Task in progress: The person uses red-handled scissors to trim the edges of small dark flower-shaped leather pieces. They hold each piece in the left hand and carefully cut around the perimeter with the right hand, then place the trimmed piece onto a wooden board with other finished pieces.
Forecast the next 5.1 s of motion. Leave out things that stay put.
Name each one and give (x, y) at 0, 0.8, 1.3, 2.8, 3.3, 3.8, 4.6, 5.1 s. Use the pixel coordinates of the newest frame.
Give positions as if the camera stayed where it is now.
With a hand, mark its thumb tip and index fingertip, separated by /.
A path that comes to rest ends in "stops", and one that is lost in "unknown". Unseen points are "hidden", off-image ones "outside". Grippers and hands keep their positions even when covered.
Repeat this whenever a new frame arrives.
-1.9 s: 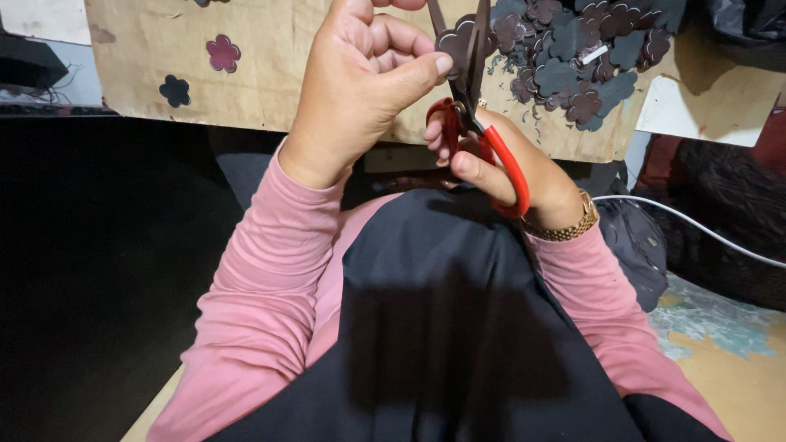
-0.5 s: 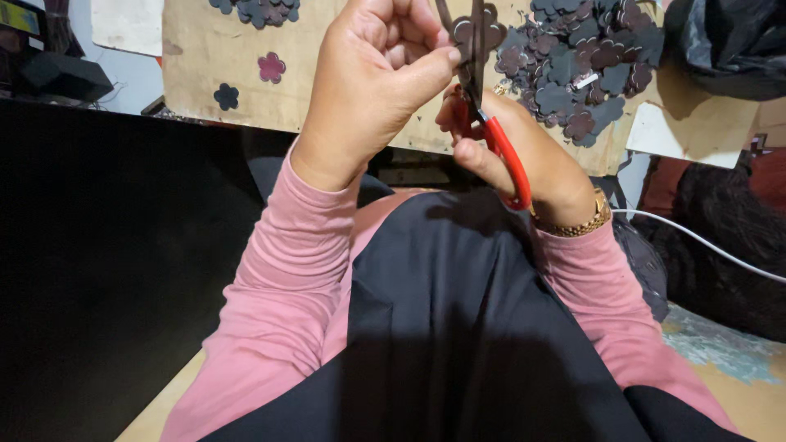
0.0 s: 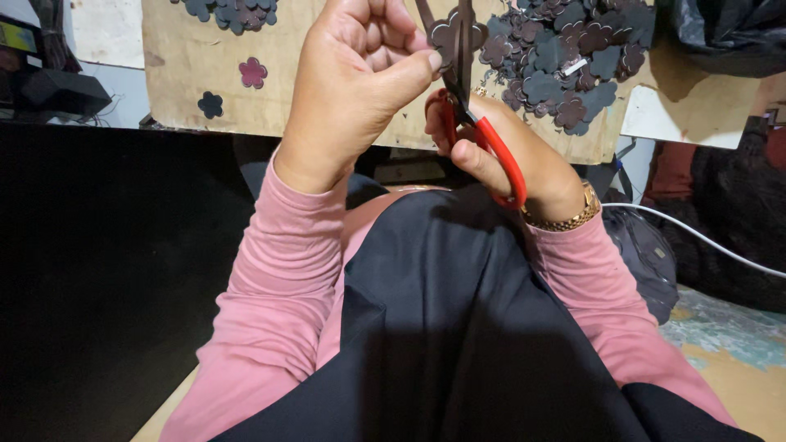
red-handled scissors: (462, 106) (453, 102) (461, 100) (466, 96) (463, 97) (492, 76) (464, 96) (465, 99)
dark brown leather flower piece: (458, 36) (452, 31) (450, 27) (459, 22) (454, 27) (450, 22) (444, 25) (445, 27)
left hand: (433, 58)/(408, 24) (430, 52)/(407, 19) (434, 50)/(415, 16) (444, 42)/(414, 19) (446, 47)/(425, 14) (436, 37)/(432, 22) (440, 40)/(436, 17) (433, 44)/(429, 25)
right hand: (454, 156)/(436, 131) (460, 149)/(440, 136) (466, 152)/(432, 135) (465, 139)/(443, 122) (463, 145)/(441, 124) (492, 120)/(449, 104) (467, 145)/(431, 122) (455, 154)/(433, 105)

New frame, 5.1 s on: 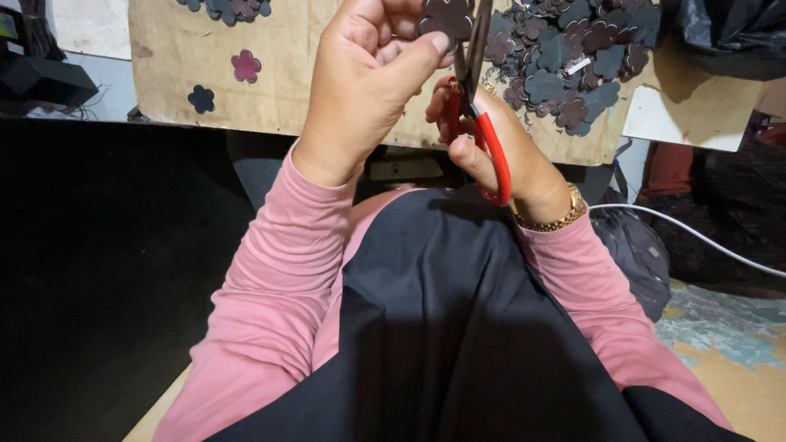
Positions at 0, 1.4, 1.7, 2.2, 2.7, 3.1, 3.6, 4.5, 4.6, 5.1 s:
red-handled scissors: (467, 96) (462, 100) (463, 100) (463, 100) (467, 97) (464, 105) (462, 113) stops
dark brown leather flower piece: (447, 20) (446, 32) (447, 31) (448, 32) (453, 23) (444, 23) (441, 33) (443, 40) (444, 43) (447, 45)
left hand: (435, 38)/(431, 18) (435, 55)/(419, 12) (436, 54)/(418, 13) (436, 54)/(412, 15) (451, 46)/(448, 44) (431, 37)/(430, 54) (423, 51)/(419, 61) (427, 59)/(419, 69) (427, 61)/(417, 73) (429, 63)/(414, 79)
right hand: (456, 153)/(433, 101) (460, 155)/(431, 112) (459, 151)/(437, 120) (467, 146)/(448, 135) (473, 141)/(437, 120) (474, 155)/(437, 134) (469, 159)/(446, 142) (468, 167)/(444, 144) stops

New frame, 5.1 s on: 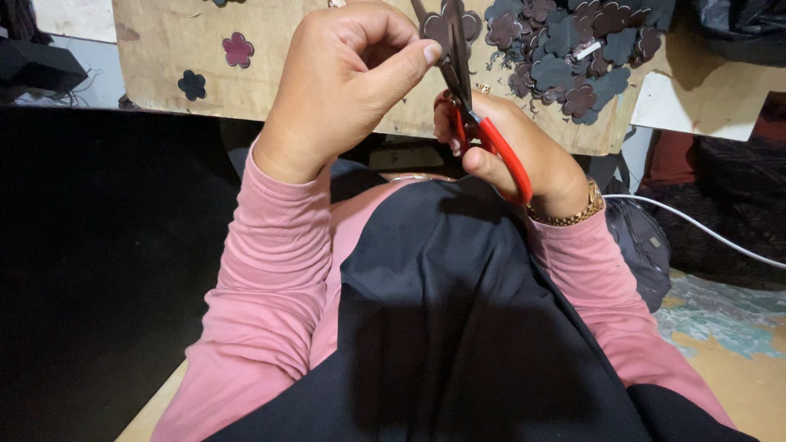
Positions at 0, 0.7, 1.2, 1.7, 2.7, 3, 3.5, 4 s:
red-handled scissors: (464, 106) (466, 99) (466, 98) (465, 97) (475, 94) (474, 94) (550, 37) (518, 9)
dark brown leather flower piece: (451, 28) (453, 20) (459, 20) (458, 19) (465, 29) (462, 26) (471, 21) outside
left hand: (431, 47)/(415, 65) (434, 37)/(426, 51) (442, 45)/(431, 58) (441, 35)/(436, 35) (450, 49)/(441, 39) (448, 43)/(438, 33) (455, 45)/(439, 35) (441, 22)/(429, 20)
right hand: (471, 164)/(445, 135) (481, 148)/(455, 137) (479, 150)/(450, 133) (476, 153)/(444, 129) (467, 151)/(443, 76) (468, 150)/(445, 87) (483, 57)/(472, 44) (470, 20)/(473, 15)

